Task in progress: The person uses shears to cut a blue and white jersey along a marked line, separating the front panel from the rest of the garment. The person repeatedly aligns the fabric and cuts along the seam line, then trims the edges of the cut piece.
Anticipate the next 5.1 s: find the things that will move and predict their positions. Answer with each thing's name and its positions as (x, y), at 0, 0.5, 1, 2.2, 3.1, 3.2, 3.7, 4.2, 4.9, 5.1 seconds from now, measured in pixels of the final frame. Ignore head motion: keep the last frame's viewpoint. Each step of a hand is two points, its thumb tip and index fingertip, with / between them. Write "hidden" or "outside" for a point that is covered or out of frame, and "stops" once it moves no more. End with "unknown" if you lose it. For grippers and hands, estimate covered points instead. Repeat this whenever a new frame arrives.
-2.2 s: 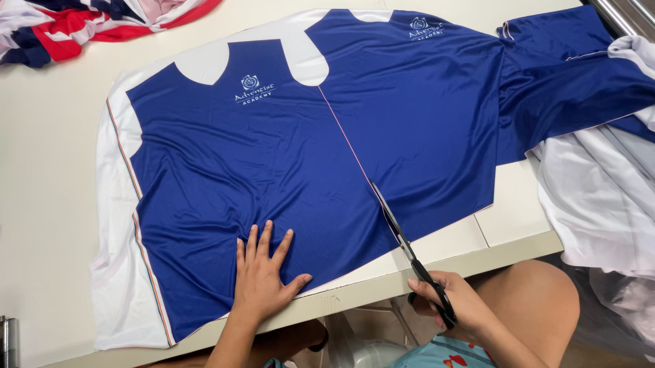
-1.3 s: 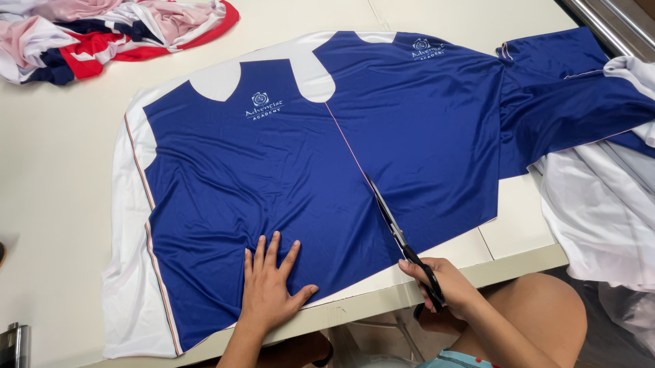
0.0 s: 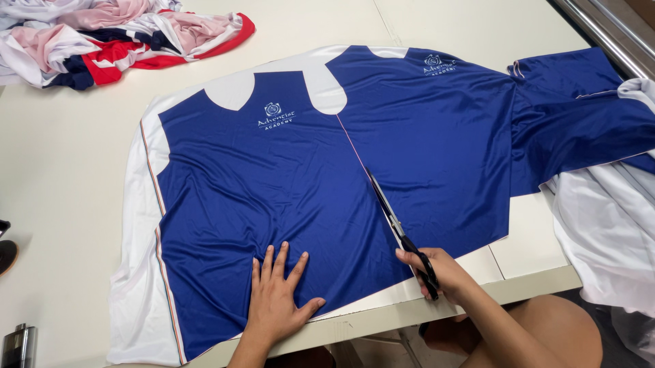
black-handled shears: (399, 230) (391, 217) (384, 200) (374, 176) (365, 160) (364, 159) (365, 159) (369, 158) (469, 223) (485, 260)
single blue and white jersey front panel: (261, 213) (259, 211) (261, 211) (263, 209) (265, 209) (264, 209) (267, 210) (267, 211) (257, 227) (255, 248)
large blue and white printed jersey sheet: (496, 145) (496, 145) (496, 145) (496, 145) (496, 145) (496, 145) (496, 145) (496, 145) (501, 176) (513, 197)
left hand: (323, 300)/(306, 251) (323, 299)/(306, 251) (323, 300)/(307, 251) (325, 304)/(307, 252) (325, 307)/(306, 256) (325, 308)/(306, 256) (329, 310)/(306, 260) (328, 310)/(305, 261) (244, 305)/(247, 291) (234, 355)/(237, 341)
right hand: (397, 251)/(417, 270) (388, 239)/(407, 254) (381, 216)/(399, 236) (369, 185)/(387, 206) (358, 169)/(377, 189) (357, 169)/(376, 187) (358, 170)/(375, 187) (368, 171)/(385, 189) (475, 263)/(501, 256) (502, 307)/(521, 295)

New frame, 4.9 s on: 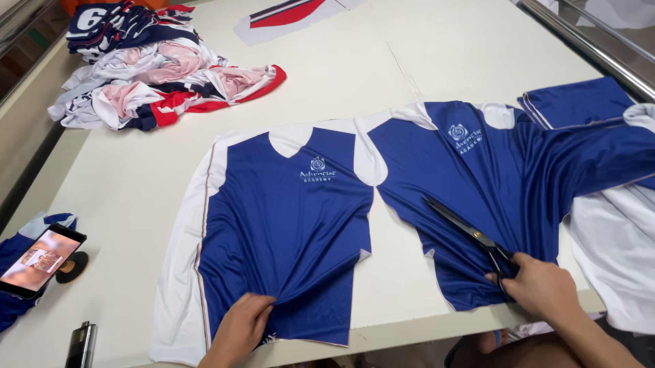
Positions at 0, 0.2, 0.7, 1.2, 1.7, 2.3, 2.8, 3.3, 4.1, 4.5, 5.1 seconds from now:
black-handled shears: (481, 239) (498, 276) (475, 197) (517, 220) (530, 251) (495, 218) (464, 331) (446, 310) (446, 314) (438, 323) (423, 329)
single blue and white jersey front panel: (281, 240) (280, 261) (284, 266) (275, 273) (273, 277) (276, 286) (272, 284) (275, 275) stops
large blue and white printed jersey sheet: (512, 194) (526, 215) (531, 220) (528, 238) (533, 256) (523, 262) (502, 261) stops
left hand: (269, 311)/(272, 298) (259, 358)/(262, 346) (265, 229)/(254, 203) (248, 251)/(229, 231) (253, 252)/(231, 228) (304, 359)/(317, 340) (304, 300)/(287, 262) (341, 316)/(319, 269) stops
right hand: (487, 278)/(515, 272) (517, 323)/(538, 312) (486, 235)/(506, 210) (515, 259)/(556, 246) (532, 299)/(576, 297) (499, 258)/(538, 249) outside/(493, 367) (470, 335)/(488, 341) (468, 343)/(492, 348) (461, 351)/(479, 363) (434, 359)/outside

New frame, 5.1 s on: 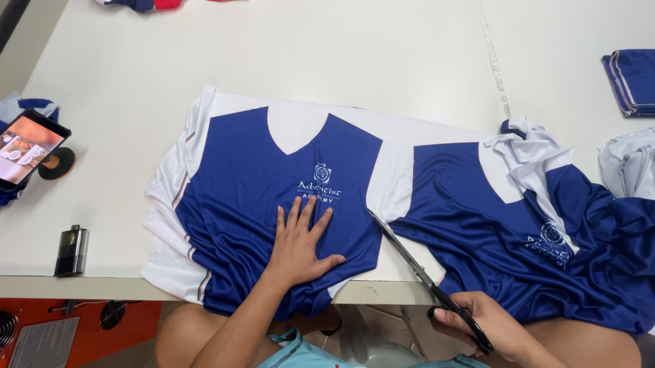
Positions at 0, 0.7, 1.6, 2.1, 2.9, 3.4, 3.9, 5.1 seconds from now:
black-handled shears: (428, 281) (412, 289) (397, 285) (387, 289) (369, 273) (365, 266) (362, 250) (361, 227)
left hand: (344, 260)/(329, 210) (344, 259)/(327, 209) (341, 260)/(324, 208) (340, 259)/(322, 208) (333, 253)/(321, 209) (328, 252)/(320, 206) (329, 253)/(312, 207) (328, 251)/(311, 207)
right hand: (435, 311)/(443, 329) (411, 320)/(431, 340) (395, 316)/(404, 335) (378, 317)/(388, 340) (355, 292)/(360, 319) (350, 290)/(348, 313) (347, 267)/(346, 293) (346, 239)/(346, 268)

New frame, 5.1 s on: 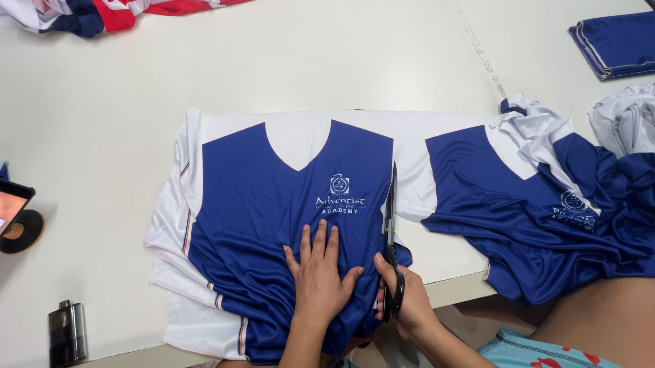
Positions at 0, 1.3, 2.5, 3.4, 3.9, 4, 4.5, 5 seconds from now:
black-handled shears: (391, 239) (390, 225) (395, 187) (398, 169) (435, 189) (473, 199) (585, 184) (550, 186)
single blue and white jersey front panel: (292, 233) (291, 230) (289, 226) (287, 228) (290, 229) (293, 231) (303, 239) (292, 200)
left hand: (360, 270)/(332, 227) (359, 269)/(332, 224) (360, 268)/(332, 223) (360, 269)/(332, 223) (345, 257)/(315, 217) (344, 254)/(315, 217) (342, 278)/(301, 230) (305, 256)/(311, 239)
right hand: (379, 255)/(382, 284) (377, 241)/(383, 266) (386, 197)/(391, 226) (390, 175)/(395, 202) (430, 210)/(435, 231) (465, 231)/(474, 247) (546, 222)/(547, 232) (526, 218)/(532, 225)

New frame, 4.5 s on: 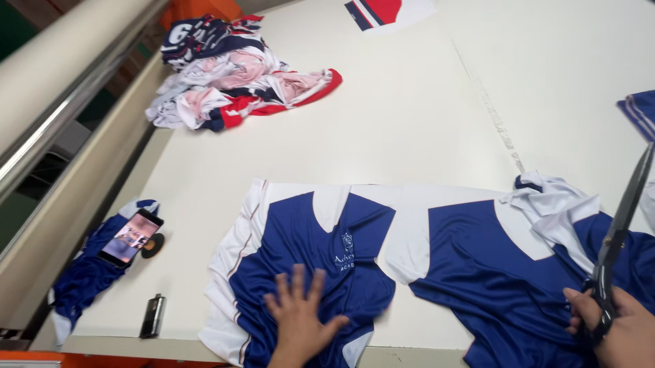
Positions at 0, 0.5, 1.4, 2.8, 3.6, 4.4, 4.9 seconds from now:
black-handled shears: (611, 250) (556, 249) (611, 247) (516, 337) hidden (548, 141) (501, 207)
single blue and white jersey front panel: (307, 276) (316, 247) (197, 224) stops
large blue and white printed jersey sheet: (522, 276) (522, 276) (519, 251) (391, 263) (369, 3) (406, 177) (407, 200)
left hand: (344, 319)/(315, 271) (325, 299)/(332, 284) (380, 189)/(376, 166) (229, 312)/(244, 298) (91, 43)/(88, 33) (263, 278)/(284, 253) (262, 305)/(286, 269)
right hand: (568, 291)/(575, 303) (530, 282)/(540, 290) (573, 289)/(581, 295) outside/(577, 344) outside (581, 181)/(583, 167) (525, 244)/(542, 235)

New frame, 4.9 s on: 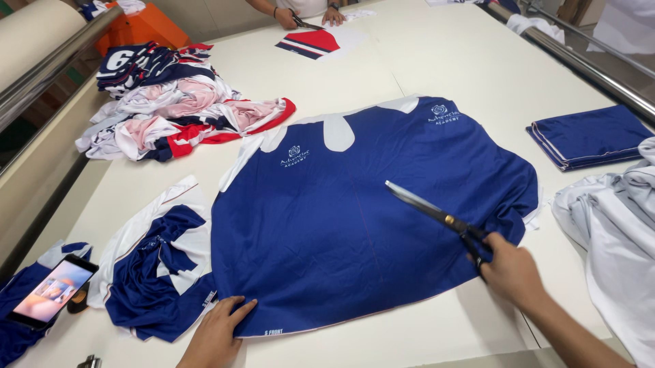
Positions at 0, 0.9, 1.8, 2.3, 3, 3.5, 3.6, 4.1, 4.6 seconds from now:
black-handled shears: (452, 222) (479, 257) (459, 258) (489, 223) (523, 240) outside outside outside outside
large blue and white printed jersey sheet: (368, 220) (370, 226) (365, 233) (370, 225) (373, 232) (370, 234) stops
left hand: (231, 337)/(255, 296) (249, 334)/(239, 307) (336, 308)/(329, 274) (326, 297)/(311, 262) (343, 317)/(328, 278) (381, 344)/(378, 340) (382, 344)/(379, 340) (384, 350)/(383, 345) (384, 352)/(383, 345)
right hand: (474, 254)/(488, 245) (495, 295)/(518, 286) (453, 304)/(482, 308) (491, 257)/(522, 250) (511, 288)/(543, 289) outside outside outside outside

